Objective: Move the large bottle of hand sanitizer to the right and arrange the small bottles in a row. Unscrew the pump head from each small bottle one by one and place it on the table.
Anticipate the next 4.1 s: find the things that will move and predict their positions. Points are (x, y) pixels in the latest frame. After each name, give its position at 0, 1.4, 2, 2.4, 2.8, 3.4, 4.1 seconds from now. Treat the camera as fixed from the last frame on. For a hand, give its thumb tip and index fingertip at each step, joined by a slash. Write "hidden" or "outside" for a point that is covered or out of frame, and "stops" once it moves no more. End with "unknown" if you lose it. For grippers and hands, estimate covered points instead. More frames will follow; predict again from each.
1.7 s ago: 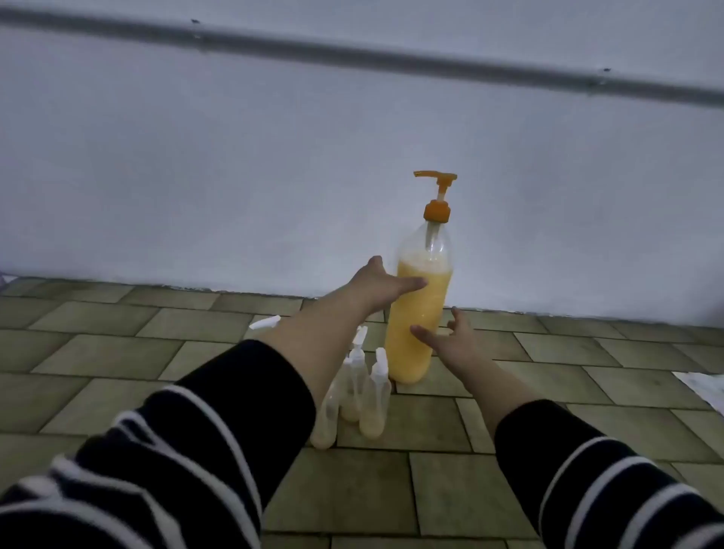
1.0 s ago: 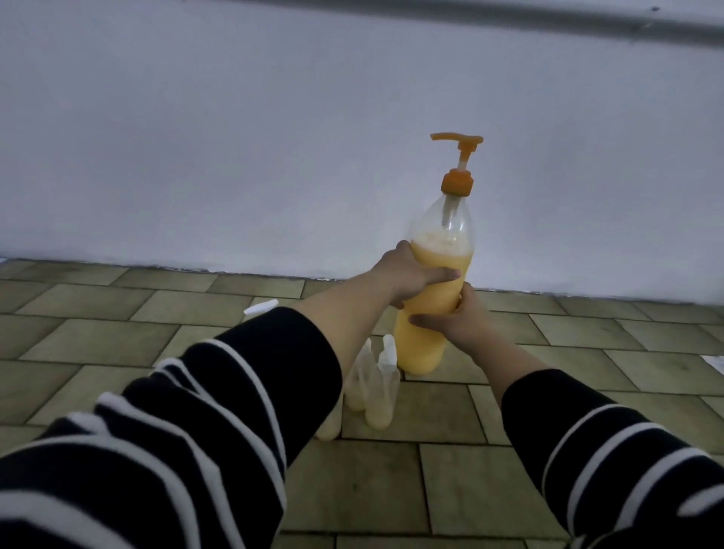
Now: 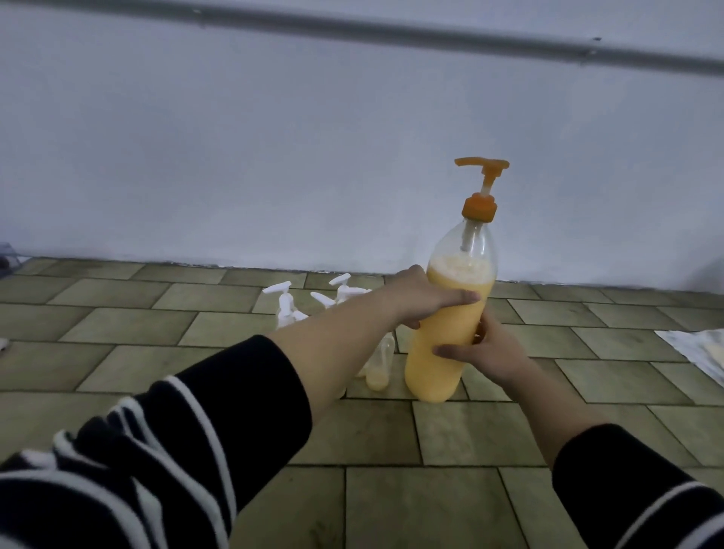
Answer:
small clear bottle: (379, 364) (383, 374) (367, 392) (349, 407) (372, 398) (386, 382) (383, 386)
white pump head: hidden (384, 331) (386, 337) (375, 346) (451, 331) (463, 446) (428, 414)
left hand: (481, 295)/(437, 281) (411, 377)/(392, 365) (367, 387)/(383, 373) (363, 392)/(375, 376) (389, 393)/(386, 368) (392, 398)/(375, 364) (313, 373)/(285, 364)
right hand: (429, 349)/(455, 309) (375, 330)/(376, 327) (373, 351)/(393, 306) (377, 356)/(411, 309) (442, 333)/(462, 298) (456, 455)/(467, 451) (400, 412)/(404, 397)

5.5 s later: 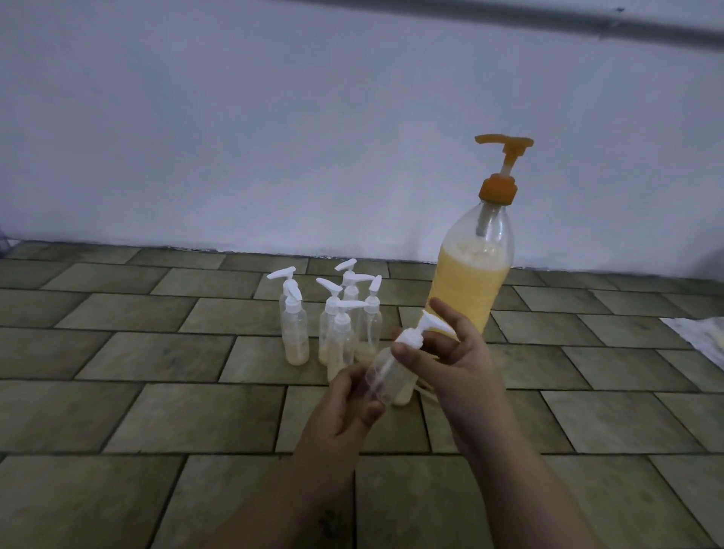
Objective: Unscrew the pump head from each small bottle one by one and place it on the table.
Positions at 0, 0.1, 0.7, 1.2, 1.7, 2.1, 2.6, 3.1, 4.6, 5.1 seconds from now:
small clear bottle: (386, 376) (378, 369) (376, 374) (381, 393) (373, 386) stops
small clear bottle: (340, 352) (340, 352) (340, 352) (340, 352) (340, 352) (340, 352) (339, 354) (347, 366) (340, 395) (340, 397)
white pump head: (411, 337) (398, 331) (397, 340) (434, 335) (537, 414) (476, 451) (467, 452) hidden (460, 457) (460, 457)
white pump head: (342, 318) (342, 318) (342, 318) (342, 318) (342, 318) (342, 318) (336, 321) (370, 321) (496, 407) (478, 426)
left hand: (385, 396)/(381, 369) (380, 392)/(371, 359) (378, 397)/(369, 368) (393, 410)/(380, 374) (388, 398)/(371, 368) (339, 360)/(314, 341) (354, 346)/(331, 332) (369, 368)/(358, 328) (338, 378)/(328, 363) (308, 328)/(280, 316)
right hand: (392, 354)/(423, 299) (404, 349)/(434, 299) (397, 360)/(428, 309) (425, 345)/(448, 290) (530, 412)/(554, 391) (468, 456)/(475, 423) (461, 453)/(474, 421) (347, 332)/(365, 323) (481, 409)/(495, 404) (460, 423)/(467, 422)

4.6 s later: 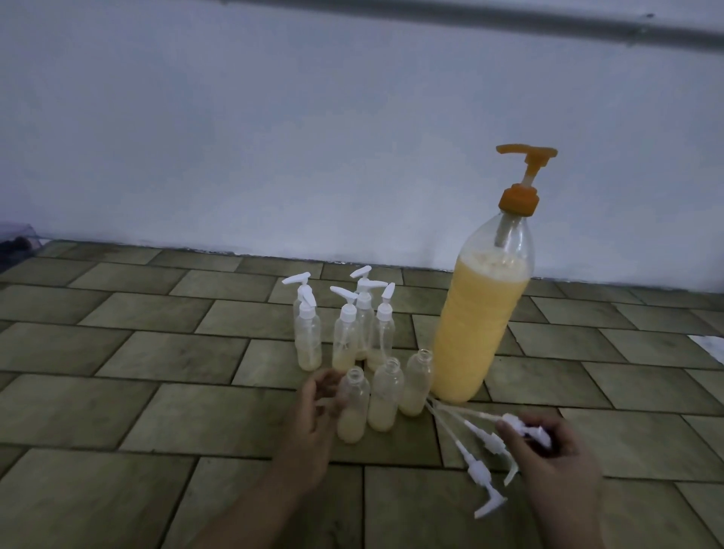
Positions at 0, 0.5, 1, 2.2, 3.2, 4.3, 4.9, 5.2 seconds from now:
small clear bottle: (308, 342) (308, 340) (304, 337) (344, 359) (318, 391) stops
small clear bottle: (299, 314) (299, 314) (299, 314) (299, 314) (299, 314) (322, 299) (346, 327) (355, 334)
white pump head: (512, 424) (493, 444) hidden (500, 442) stops
white pump head: (308, 307) (307, 308) (301, 285) (455, 271) (481, 435) hidden (468, 452) (468, 452)
white pump head: (303, 288) (303, 288) (303, 288) (303, 288) (303, 288) (349, 240) (372, 253) (387, 250)
left hand: (350, 388)/(341, 371) (321, 334)/(293, 321) (316, 327)/(299, 310) (366, 371)/(349, 328) (273, 345)/(264, 333) (324, 292)/(335, 289) (342, 300)/(372, 309) (345, 309)/(390, 315)
right hand: (496, 425)/(511, 421) (474, 439)/(481, 438) (373, 317)/(374, 303) (452, 284)/(467, 238) (468, 442)/(469, 427) (350, 240)/(352, 238) (377, 265)/(397, 222) (399, 274)/(416, 223)

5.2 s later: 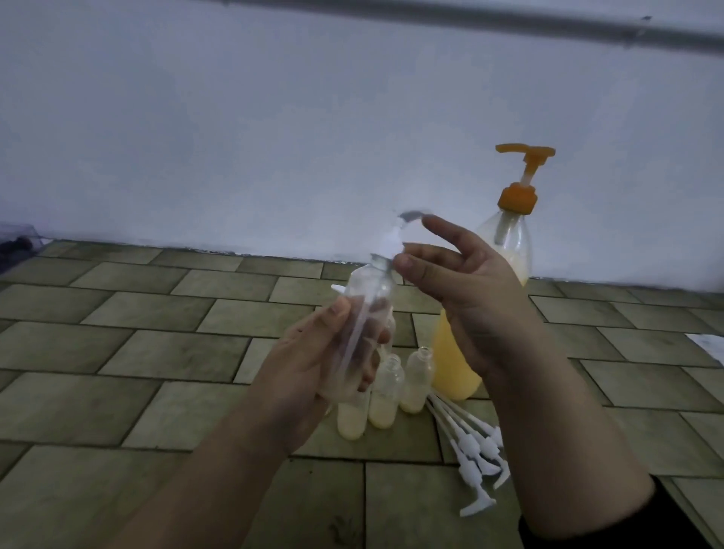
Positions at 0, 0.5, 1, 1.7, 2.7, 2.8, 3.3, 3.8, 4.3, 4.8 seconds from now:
small clear bottle: (358, 328) (359, 327) (280, 341) (282, 328) stops
small clear bottle: (346, 343) (346, 343) (346, 343) (346, 343) (338, 304) (345, 294) (368, 328) (381, 328) (336, 305) (329, 350)
white pump head: (388, 247) (528, 234) (517, 398) (494, 431) (478, 430) (478, 430) (478, 430) (478, 430) (478, 430) hidden
white pump head: (350, 308) (350, 308) (350, 308) (350, 308) (327, 265) (334, 247) (385, 267) (407, 271) (587, 259) (482, 432)
left hand: (348, 304)/(392, 310) (373, 339)/(366, 312) (293, 341)/(278, 324) (322, 293)/(324, 280) (350, 287)/(342, 282) (365, 274)/(353, 251) (386, 311)/(394, 287) (400, 317)/(415, 296) (357, 284)/(347, 263) (341, 344)/(340, 324)
right hand: (400, 269)/(417, 220) (528, 231)/(542, 202) (500, 405)/(517, 396) (474, 425)/(478, 413) (448, 301)/(456, 286) (400, 264)/(410, 242) (394, 261)/(412, 211) (420, 289)/(438, 221) (594, 247)/(646, 221) (472, 442)/(483, 437)

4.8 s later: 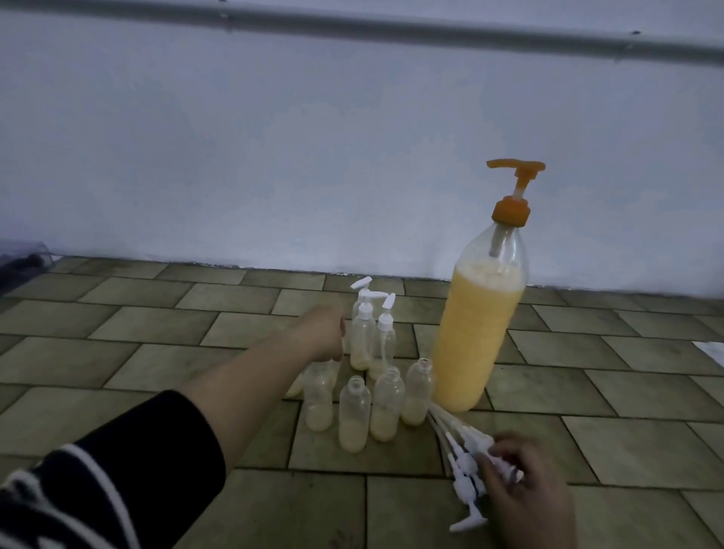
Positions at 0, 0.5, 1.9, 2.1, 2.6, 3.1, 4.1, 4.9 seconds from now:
small clear bottle: (382, 349) (382, 350) (386, 313) (362, 327) (359, 333) (353, 317) (359, 367) (363, 364)
small clear bottle: (362, 341) (362, 341) (362, 341) (362, 341) (362, 341) (362, 341) (362, 341) (371, 317)
white pump head: (483, 445) (466, 443) hidden hidden hidden hidden hidden hidden
white pump head: (386, 318) (387, 318) (391, 250) (397, 268) (395, 270) (529, 244) (491, 452) (497, 438)
left hand: (341, 356)/(341, 337) (385, 325)/(381, 332) (403, 305)/(394, 275) (396, 313)/(392, 279) (376, 318)/(395, 302) (375, 313)/(364, 278) (379, 365)/(371, 343) (368, 306)/(382, 314)
right hand: (473, 455)/(483, 450) (457, 457)/(465, 450) (384, 256)/(400, 238) (380, 259)/(392, 256) (412, 278)/(442, 221) (523, 250)/(542, 223) (489, 451)/(487, 452) (503, 438)/(501, 434)

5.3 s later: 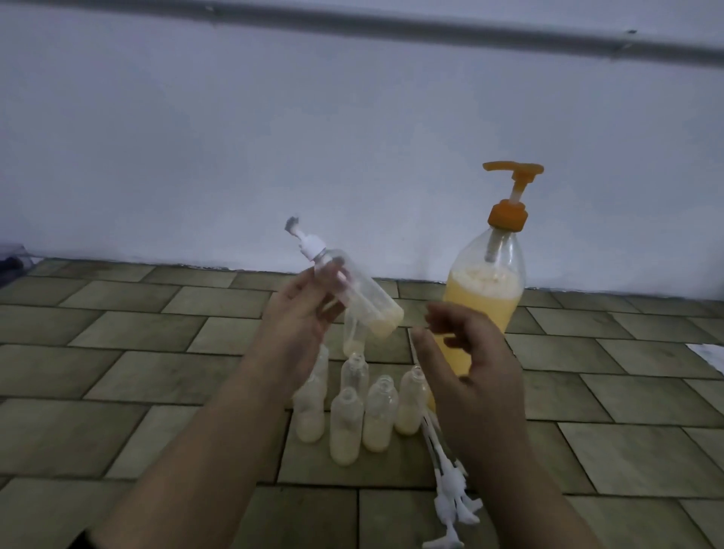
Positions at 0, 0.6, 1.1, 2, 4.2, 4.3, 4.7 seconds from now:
small clear bottle: (360, 294) (358, 369) (356, 374) (362, 360) (381, 360) stops
white pump head: (311, 246) (383, 309) (377, 306) (386, 307) hidden (479, 457) hidden
left hand: (336, 265)/(354, 268) (371, 335)/(383, 363) (360, 343)/(389, 351) (368, 353)/(388, 354) unknown
right hand: (416, 327)/(426, 303) (371, 311)/(392, 289) (388, 317)/(398, 278) (382, 317)/(398, 269) unknown

